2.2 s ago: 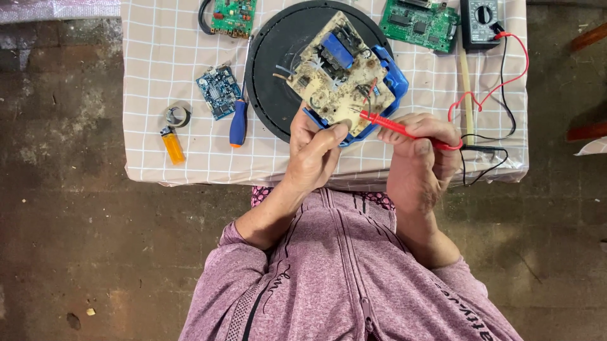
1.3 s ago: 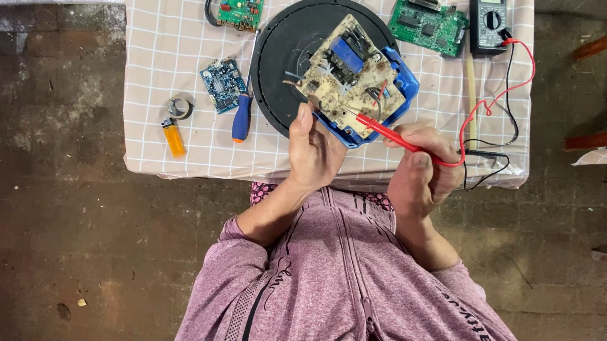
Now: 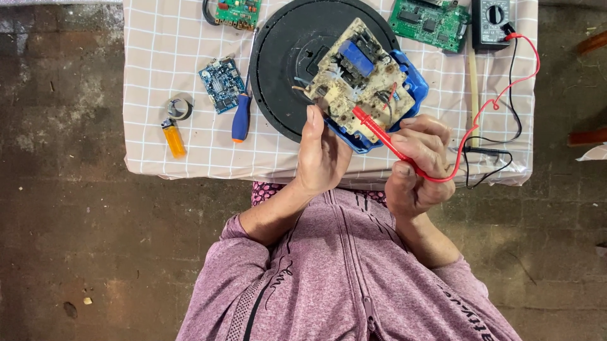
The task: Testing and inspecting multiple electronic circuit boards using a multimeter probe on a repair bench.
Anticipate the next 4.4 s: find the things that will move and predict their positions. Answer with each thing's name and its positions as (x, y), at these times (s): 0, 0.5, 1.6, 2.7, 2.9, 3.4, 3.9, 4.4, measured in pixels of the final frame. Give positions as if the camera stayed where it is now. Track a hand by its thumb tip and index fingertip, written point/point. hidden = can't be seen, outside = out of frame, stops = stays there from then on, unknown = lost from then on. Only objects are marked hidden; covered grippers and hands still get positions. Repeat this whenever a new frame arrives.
beige circuit board in blue plastic casing: (365, 86) (361, 90) (363, 93) (357, 94) (348, 98) (341, 107) (350, 115) (352, 116)
red multimeter probe: (388, 141) (392, 145) (387, 145) (387, 158) (414, 163) (402, 146) stops
left hand: (312, 110)/(356, 102) (315, 116)/(342, 100) (315, 109)/(339, 94) (315, 95)/(349, 86) (308, 91)/(343, 85) (306, 93)/(341, 94) (316, 107)/(343, 107) (321, 102)/(351, 105)
right hand: (397, 168)/(392, 138) (402, 172)/(397, 144) (391, 173)/(391, 144) (401, 186)/(393, 159) (445, 188)/(422, 162) (416, 175)/(411, 147) (414, 170)/(406, 143) (417, 170)/(409, 143)

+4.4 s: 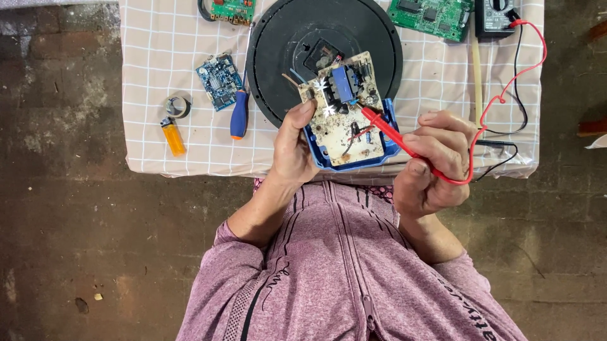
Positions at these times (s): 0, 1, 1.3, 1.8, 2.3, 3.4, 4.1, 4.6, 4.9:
beige circuit board in blue plastic casing: (346, 113) (340, 124) (341, 137) (340, 141) (336, 144) (319, 149) (305, 145) (307, 149) (310, 151)
red multimeter probe: (398, 140) (445, 144) (430, 145) (424, 151) (443, 134) (398, 106) (363, 91) (355, 86) (357, 87)
left hand: (314, 99)/(345, 101) (306, 109)/(334, 107) (311, 115)/(340, 121) (311, 121)/(334, 132) (316, 132)/(320, 142) (298, 143)/(312, 150) (286, 140)/(298, 149) (286, 143)/(284, 157) (287, 144)/(276, 157)
right hand: (412, 167)/(405, 139) (482, 161)/(458, 140) (462, 162)/(443, 144) (458, 166)/(437, 150) (486, 138)/(459, 129) (432, 89)/(408, 97) (381, 65)/(364, 79) (368, 53)/(351, 81) (371, 52)/(355, 80)

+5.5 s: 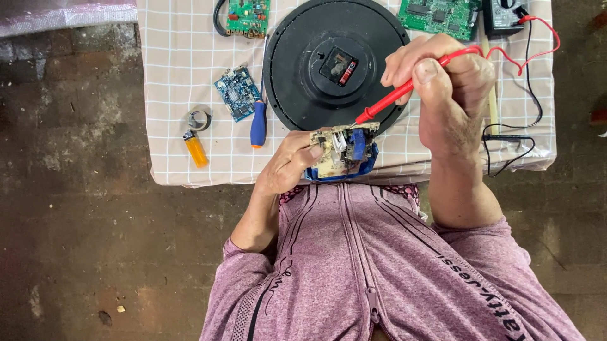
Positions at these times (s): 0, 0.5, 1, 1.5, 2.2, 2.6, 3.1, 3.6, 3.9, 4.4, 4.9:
beige circuit board in blue plastic casing: (342, 152) (342, 149) (334, 153) (333, 152) (335, 145) (337, 148) (339, 145) (342, 147) (340, 147) (342, 150) (331, 135)
red multimeter probe: (402, 90) (427, 89) (437, 107) (433, 107) (432, 102) (432, 92) (428, 107) (425, 113) (436, 110) (431, 100) (423, 103)
left hand: (320, 147)/(305, 160) (318, 143)/(300, 156) (306, 141)/(295, 151) (305, 137)/(302, 147) (312, 129)/(323, 147) (315, 130)/(324, 147) (315, 137)/(302, 151) (317, 142)/(300, 154) (316, 142)/(296, 153) (317, 143)/(302, 154) (306, 127)/(310, 126)
right hand: (420, 61)/(397, 83) (463, 60)/(429, 74) (472, 92)/(441, 95) (461, 95)/(436, 96) (458, 91)/(430, 95) (463, 64)/(435, 81) (444, 88)/(427, 92) (427, 96)/(417, 104) (451, 90)/(435, 95) (454, 77)/(433, 88) (449, 76)/(419, 96)

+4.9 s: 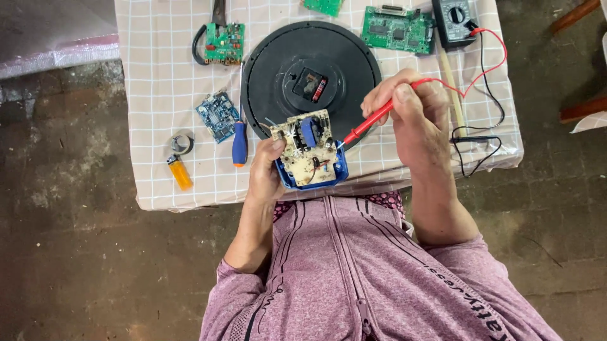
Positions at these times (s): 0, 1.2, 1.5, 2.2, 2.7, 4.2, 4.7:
red multimeter probe: (380, 113) (379, 119) (374, 116) (379, 109) (375, 111) (401, 88) (398, 112)
left hand: (284, 144)/(288, 144) (279, 151)/(287, 153) (283, 143)/(291, 145) (277, 154)/(282, 156) (280, 154)/(284, 153) (282, 150)/(282, 161) (282, 135)/(294, 129)
right hand: (398, 87)/(377, 107) (404, 116)/(389, 111) (400, 114)/(386, 111) (405, 103)/(389, 104) (399, 104)/(384, 105) (421, 72)/(403, 82) (393, 106)/(400, 117)

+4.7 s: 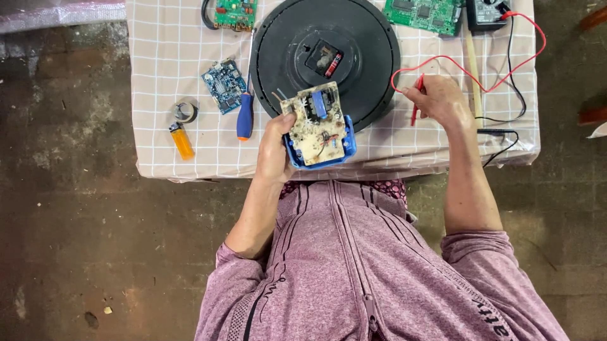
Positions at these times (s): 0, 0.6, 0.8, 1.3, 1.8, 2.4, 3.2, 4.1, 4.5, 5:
beige circuit board in blue plastic casing: (317, 128) (247, 149) (255, 151) (283, 146) (293, 143) (294, 125) (314, 132) (321, 148) stops
red multimeter probe: (417, 99) (422, 119) (422, 119) (422, 119) (427, 109) (429, 111) (385, 109) (396, 112) (387, 130) (402, 119)
left hand: (293, 113)/(306, 107) (216, 144)/(232, 130) (222, 140)/(242, 124) (251, 138)/(267, 131) (262, 137)/(271, 134) (264, 116)/(277, 111) (283, 124)/(308, 123) (294, 140)/(278, 157) stops
right hand: (410, 93)/(416, 105) (350, 147)/(342, 136) (275, 207)/(268, 193) (410, 122)/(412, 121) (421, 109)/(431, 114) (432, 111)/(432, 111) (411, 100)/(389, 100) (428, 112)/(405, 107) (425, 117)/(404, 113) (430, 105)/(404, 105)

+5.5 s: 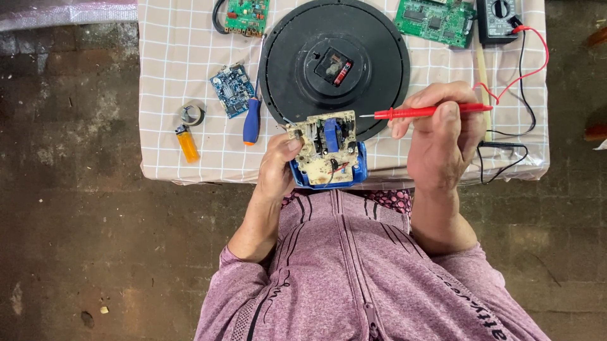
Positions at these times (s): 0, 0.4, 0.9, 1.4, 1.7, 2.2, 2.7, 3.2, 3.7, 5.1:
beige circuit board in blue plastic casing: (325, 151) (325, 152) (328, 155) (332, 159) (334, 162) (336, 164) (322, 135) (327, 129) (330, 125) (333, 126)
red multimeter probe: (428, 111) (420, 119) (408, 114) (400, 113) (392, 118) (384, 122) (415, 102) (415, 108) (416, 116) (399, 128)
left hand: (301, 148)/(287, 161) (303, 151)/(293, 163) (306, 154)/(300, 165) (308, 155)/(302, 169) (309, 155)/(304, 171) (312, 154)/(308, 173) (298, 111)/(322, 113) (296, 109)/(319, 107) (314, 134)/(323, 116) (324, 138)/(322, 125)
right hand: (449, 107)/(422, 107) (439, 114)/(414, 111) (420, 106)/(397, 107) (409, 107)/(387, 110) (398, 112)/(377, 116) (392, 115)/(370, 117) (434, 100)/(411, 96) (422, 110)/(409, 102) (424, 117)/(410, 109) (400, 130)/(390, 121)

